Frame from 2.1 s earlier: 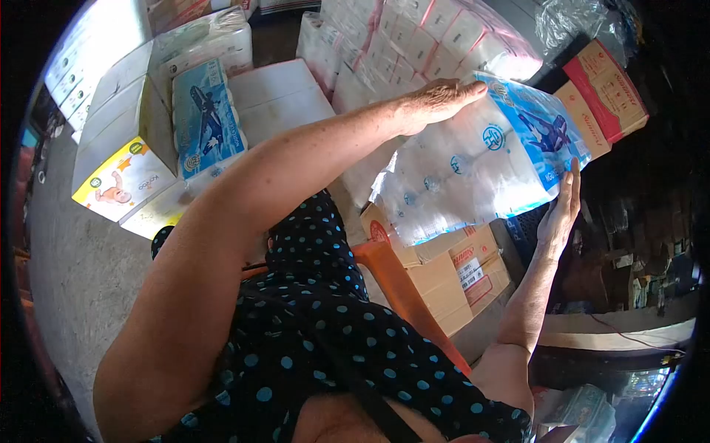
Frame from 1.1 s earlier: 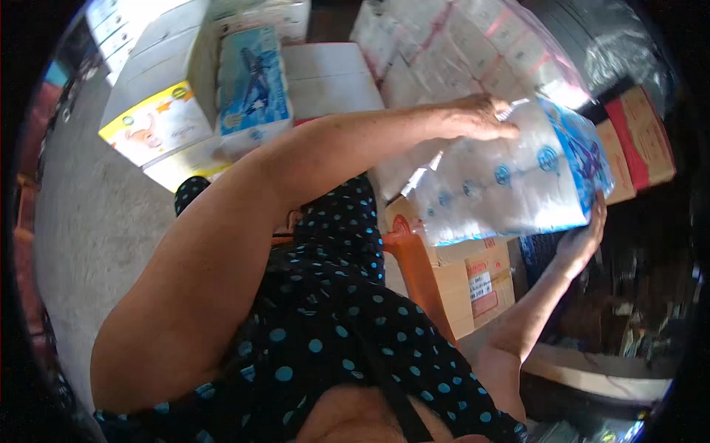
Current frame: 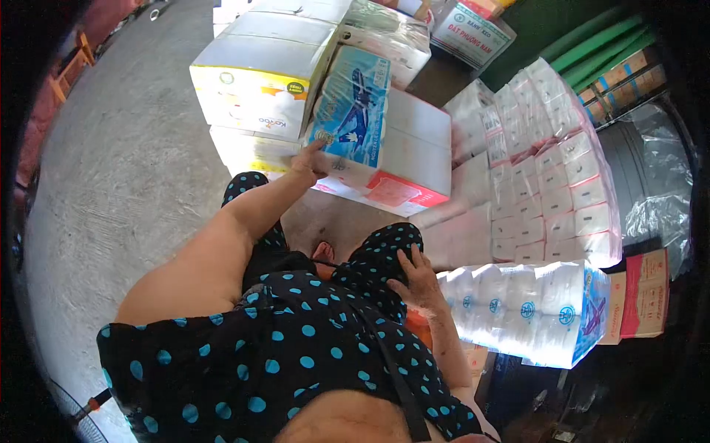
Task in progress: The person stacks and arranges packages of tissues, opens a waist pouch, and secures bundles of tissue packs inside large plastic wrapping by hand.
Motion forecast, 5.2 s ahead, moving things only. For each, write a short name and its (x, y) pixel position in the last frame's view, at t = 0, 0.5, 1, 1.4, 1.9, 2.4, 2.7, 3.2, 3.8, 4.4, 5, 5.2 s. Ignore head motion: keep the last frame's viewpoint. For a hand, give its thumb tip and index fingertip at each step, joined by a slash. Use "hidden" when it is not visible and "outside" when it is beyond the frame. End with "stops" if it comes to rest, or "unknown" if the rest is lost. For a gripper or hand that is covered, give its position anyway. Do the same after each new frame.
blue and white toilet paper pack: (349, 112) (354, 169) (389, 178) (571, 242) (621, 334) (606, 321) (603, 308) (608, 316) stops
left hand: (321, 138)/(323, 145) (326, 179)/(329, 186) (339, 197)/(352, 198) (516, 209)/(514, 202) (642, 318)/(630, 307) (616, 298)/(599, 277) (620, 281)/(603, 262) (613, 304)/(608, 271) (568, 287)/(556, 269) (354, 230)/(346, 214) (346, 220)/(351, 202) (343, 219)/(348, 202)
right hand: (393, 283)/(403, 251) (432, 213)/(423, 207) (448, 183)/(431, 176) (620, 314)/(635, 290) (629, 377)/(626, 360) (617, 356)/(613, 347) (618, 346)/(613, 341) (622, 352)/(615, 344) (589, 377)/(584, 368) (464, 291)/(469, 280) (455, 284)/(452, 283) (455, 286)/(449, 286)

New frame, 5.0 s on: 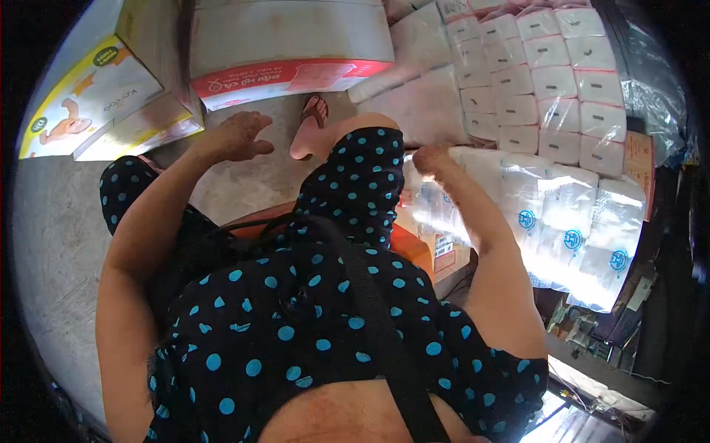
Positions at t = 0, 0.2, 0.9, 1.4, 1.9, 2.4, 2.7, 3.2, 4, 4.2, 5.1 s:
blue and white toilet paper pack: (614, 244) (614, 244) (614, 244) (614, 244) (606, 240) (597, 236) (595, 232) (600, 232) (609, 184) stops
left hand: (268, 151)/(265, 122) (264, 150)/(263, 122) (264, 149)/(260, 117) (263, 149)/(264, 115) (275, 153)/(276, 119) (281, 154)/(281, 120) (281, 154)/(283, 120) (281, 138)/(281, 104) unknown
right hand: (426, 165)/(422, 163) (428, 170)/(421, 169) (426, 178)/(419, 177) (426, 176)/(420, 167) (628, 235)/(655, 228) (621, 227)/(643, 227) (622, 229)/(644, 228) (645, 240)/(659, 228) unknown

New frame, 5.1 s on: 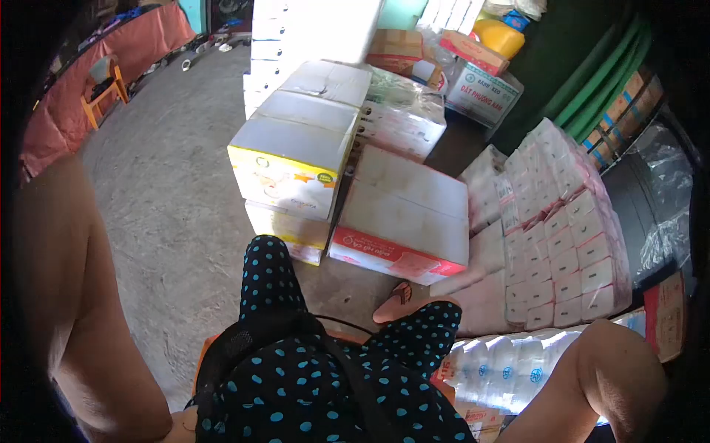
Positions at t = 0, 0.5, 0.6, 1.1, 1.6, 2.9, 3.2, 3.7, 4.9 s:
pink plastic-wrapped tissue bundle: (599, 253) (599, 253) (599, 253) (599, 253) (612, 257) (441, 210) (402, 235) (382, 213) (381, 210)
left hand: (130, 128)/(191, 92) (130, 193)/(235, 153) (136, 233)/(253, 201) (128, 382)/(213, 393) (360, 279)/(358, 271) (367, 225)/(391, 231) (362, 232)/(371, 233) (350, 224)/(352, 227) (355, 233)/(353, 231)

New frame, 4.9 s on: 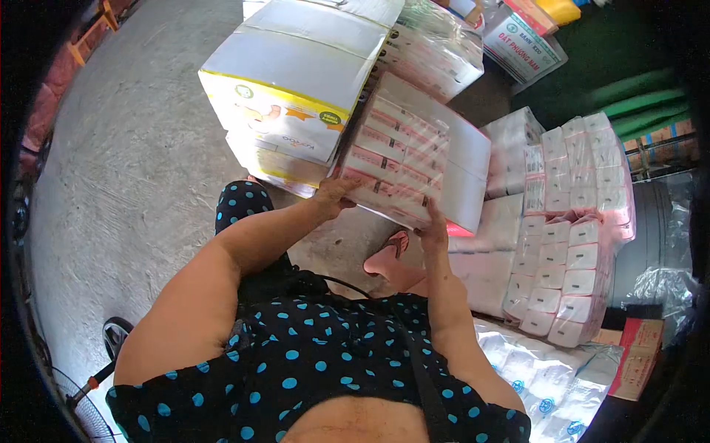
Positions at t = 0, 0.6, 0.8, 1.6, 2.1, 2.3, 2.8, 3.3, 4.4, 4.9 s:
pink plastic-wrapped tissue bundle: (396, 158) (405, 147) (397, 156) (397, 148) (425, 165) (414, 167) (380, 167) (430, 159) (375, 145) (375, 145)
left hand: (360, 181)/(357, 175) (359, 170)/(360, 167) (356, 168)/(354, 167) (354, 169)/(357, 169) (353, 167)/(352, 168) (358, 171)/(356, 173) (357, 168)/(348, 178) (356, 150)/(359, 161) (383, 187)/(379, 193) (383, 185)/(379, 193)
right hand: (432, 202)/(426, 196) (433, 197)/(434, 187) (423, 197)/(422, 191) (415, 185)/(424, 182) (412, 201)/(425, 196) (409, 203)/(417, 196) (397, 235)/(411, 201) (524, 185)/(539, 171) (618, 180)/(625, 161) (623, 190)/(626, 198)

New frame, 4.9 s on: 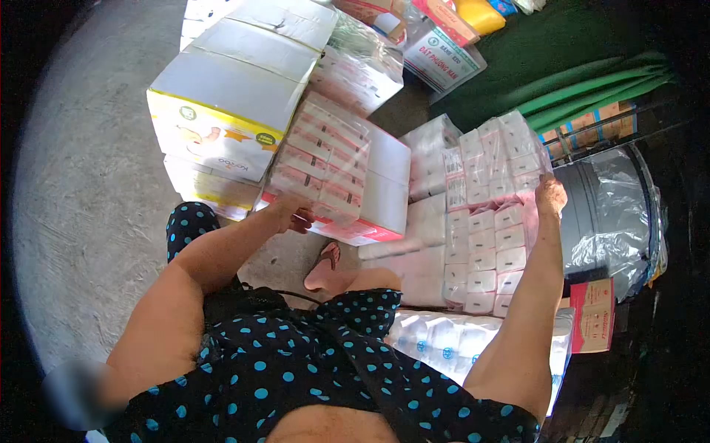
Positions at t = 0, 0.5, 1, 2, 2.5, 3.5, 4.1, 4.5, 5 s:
pink plastic-wrapped tissue bundle: (525, 155) (472, 166) (344, 216) (365, 202) (414, 191) (391, 194) stops
left hand: (314, 199)/(310, 207) (333, 173)/(346, 181) (327, 163)/(325, 156) (349, 181)/(342, 169) (378, 218)/(378, 183) (349, 219)/(372, 210) (347, 229)/(357, 217) (324, 240)/(333, 226) (325, 231)/(332, 222)
right hand: (541, 174)/(545, 180) (455, 158)/(463, 168) (319, 195)/(327, 193) (400, 226)/(389, 221) (440, 205)/(441, 208) (402, 224)/(410, 225) (429, 211)/(445, 212) (515, 199)/(531, 192) (505, 208)/(511, 208)

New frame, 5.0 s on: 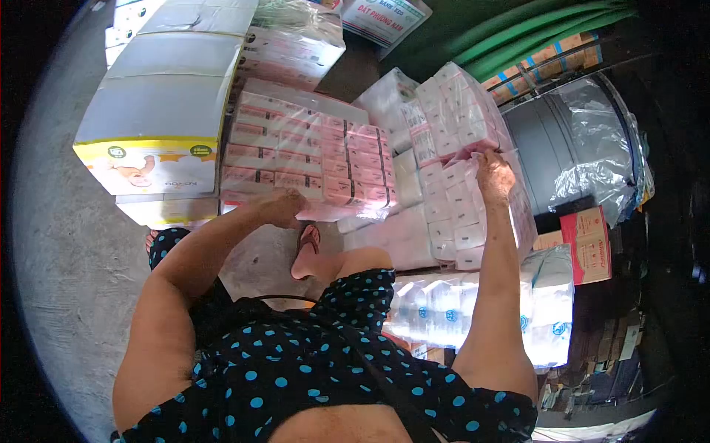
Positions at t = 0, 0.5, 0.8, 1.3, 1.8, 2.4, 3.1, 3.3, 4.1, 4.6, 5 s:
pink plastic-wrapped tissue bundle: (499, 208) (526, 190) (509, 159) (335, 103) (307, 169) (300, 169) (282, 137) (283, 135) (289, 137) stops
left hand: (294, 222)/(299, 210) (316, 203)/(314, 185) (317, 157)/(331, 179) (276, 131)/(295, 126) (259, 140)/(263, 130) (282, 154)/(277, 149) (280, 148)/(267, 119) (280, 149)/(267, 119) (279, 149)/(266, 119) (276, 148)/(265, 124) (278, 150)/(265, 125)
right hand: (479, 156)/(486, 155) (578, 164)/(574, 168) (610, 189)/(610, 186) (442, 60)/(434, 51) (378, 205)/(376, 187) (351, 186)/(349, 181) (323, 168)/(318, 165) (322, 167)/(321, 165) (336, 197)/(341, 190) (478, 225)/(487, 225) (475, 217)/(478, 221)

